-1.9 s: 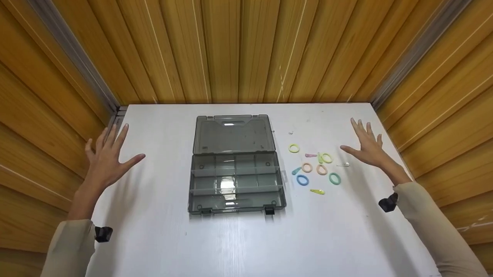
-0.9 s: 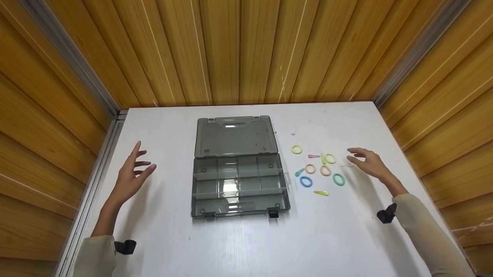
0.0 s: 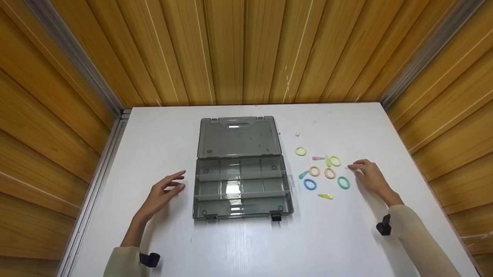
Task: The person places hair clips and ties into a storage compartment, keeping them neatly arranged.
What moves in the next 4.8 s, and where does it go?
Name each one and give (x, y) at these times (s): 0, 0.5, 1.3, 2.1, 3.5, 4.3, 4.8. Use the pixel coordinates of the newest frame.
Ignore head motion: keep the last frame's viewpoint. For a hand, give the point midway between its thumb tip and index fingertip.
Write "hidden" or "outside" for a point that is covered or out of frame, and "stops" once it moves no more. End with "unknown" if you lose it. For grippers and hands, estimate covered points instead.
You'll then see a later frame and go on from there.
white hair clip: (350, 168) (350, 169) (349, 168) (333, 158) (281, 175) (264, 179) (242, 176)
left hand: (188, 181) (195, 185) (199, 193) stops
right hand: (356, 172) (357, 174) (356, 170) (337, 159) (285, 178) (268, 181) (246, 178)

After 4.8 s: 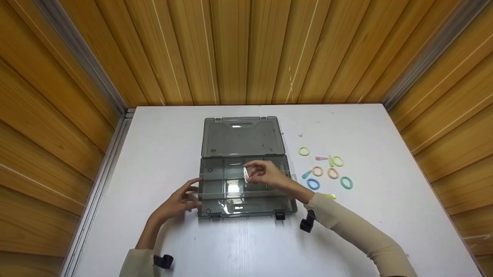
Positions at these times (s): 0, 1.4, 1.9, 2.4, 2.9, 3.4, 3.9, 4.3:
white hair clip: (246, 175) (211, 186) (206, 187) stops
right hand: (250, 177) (215, 189) (214, 190) (215, 190) (221, 187) (245, 174) (287, 157) (316, 161)

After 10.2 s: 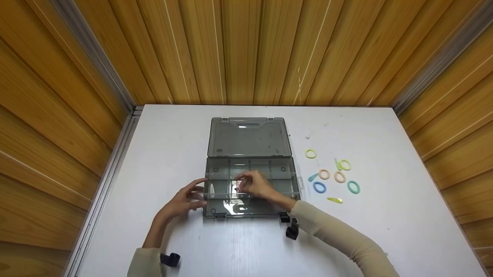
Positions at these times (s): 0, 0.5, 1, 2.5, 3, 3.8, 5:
right hand: (241, 189) (236, 191) (236, 190) (289, 171) (317, 173) stops

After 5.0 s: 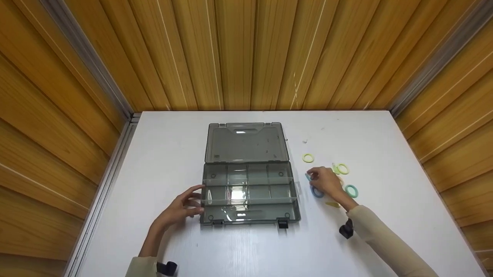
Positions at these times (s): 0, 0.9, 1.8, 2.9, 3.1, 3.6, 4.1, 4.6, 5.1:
teal hair clip: (309, 177) (310, 174) (270, 178) (245, 192) stops
right hand: (314, 180) (316, 175) (275, 179) (251, 195) (250, 196) (250, 195) (249, 196) (254, 192) (280, 175)

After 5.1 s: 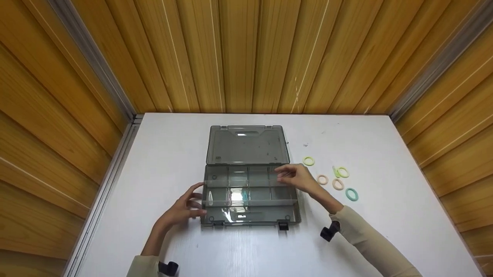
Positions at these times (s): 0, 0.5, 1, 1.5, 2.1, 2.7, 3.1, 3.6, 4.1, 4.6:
light green hair clip: (336, 172) (336, 172) (336, 172) (335, 170) (333, 169) (331, 171) (327, 169) (312, 165) (293, 174) (278, 183)
right hand: (281, 178) (325, 168) (338, 168) (341, 172) (337, 172) (336, 171) (332, 168) (316, 167) (297, 175) (283, 185)

